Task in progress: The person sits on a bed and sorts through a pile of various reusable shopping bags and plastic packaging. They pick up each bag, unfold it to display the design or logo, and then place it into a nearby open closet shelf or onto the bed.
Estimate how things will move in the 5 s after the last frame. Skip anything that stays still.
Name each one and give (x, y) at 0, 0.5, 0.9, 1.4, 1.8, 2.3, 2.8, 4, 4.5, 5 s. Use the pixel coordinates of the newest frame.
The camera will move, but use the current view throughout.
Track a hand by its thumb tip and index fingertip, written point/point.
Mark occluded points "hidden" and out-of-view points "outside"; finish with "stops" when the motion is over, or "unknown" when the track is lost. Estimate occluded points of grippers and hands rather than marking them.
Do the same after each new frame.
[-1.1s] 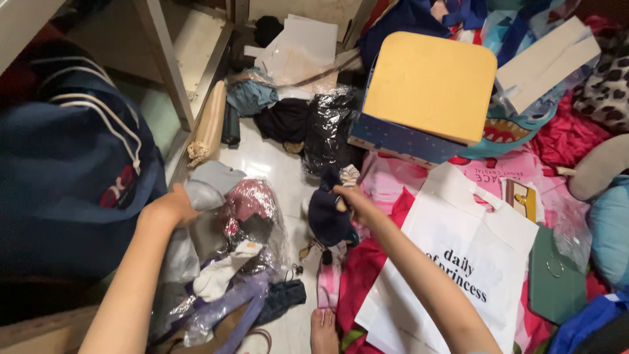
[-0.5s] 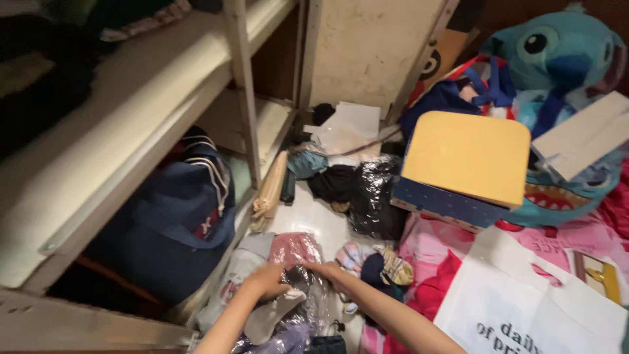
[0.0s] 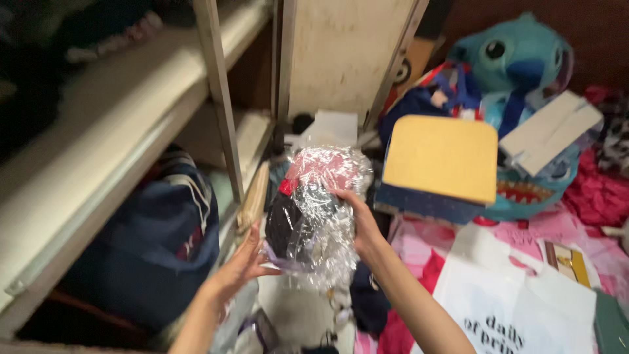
clear plastic bag of socks: (316, 216) (211, 151) outside (63, 198) (160, 120) stops
frosted translucent pouch: (236, 313) (236, 313) (236, 313) (236, 313) (236, 313) (248, 276) (300, 253) (259, 246) (251, 246) (297, 250)
stack of black socks: hidden hidden hidden hidden hidden (259, 242) (297, 234) (310, 245) (307, 256) (308, 254)
left hand: (262, 241)/(256, 224) (213, 307)/(70, 257) (145, 257)/(15, 253) (181, 246)/(33, 312) (258, 236)/(235, 214) (242, 276)/(233, 259) (288, 250)/(272, 215) (310, 259)/(309, 250) (268, 258)/(225, 263) (273, 279)/(281, 274)
right hand: (338, 194)/(329, 193) (261, 126)/(232, 141) (60, 110)/(3, 76) (130, 190)/(62, 174) (222, 195)/(197, 176) (297, 223)/(280, 208) (297, 227)/(292, 204) (313, 213)/(311, 202) (302, 250)/(309, 231) (318, 216)/(313, 214)

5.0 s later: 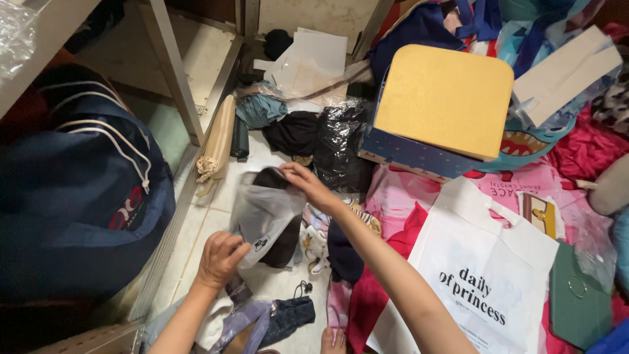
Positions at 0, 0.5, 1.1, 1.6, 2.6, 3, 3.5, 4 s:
frosted translucent pouch: (265, 218) (245, 214) (205, 243) stops
stack of black socks: (278, 221) (284, 196) (282, 217) (284, 219) (279, 226) (279, 223) (250, 212) (240, 226)
pink and white striped socks: (314, 216) (314, 216) (314, 216) (314, 216) (314, 216) (314, 216) (325, 175) (285, 202)
left hand: (237, 250)/(246, 245) (222, 248)/(237, 235) (270, 210)/(263, 184) (254, 190)/(262, 185) (275, 248)/(258, 241) (288, 236)/(277, 230) (262, 214)/(227, 201) (267, 189)/(269, 183)
right hand: (290, 177)/(284, 172) (327, 139)/(326, 139) (312, 173)/(304, 161) (294, 194)/(298, 172) (296, 201)/(304, 181) (313, 228)/(324, 208) (330, 190)/(329, 175) (312, 217)/(305, 195)

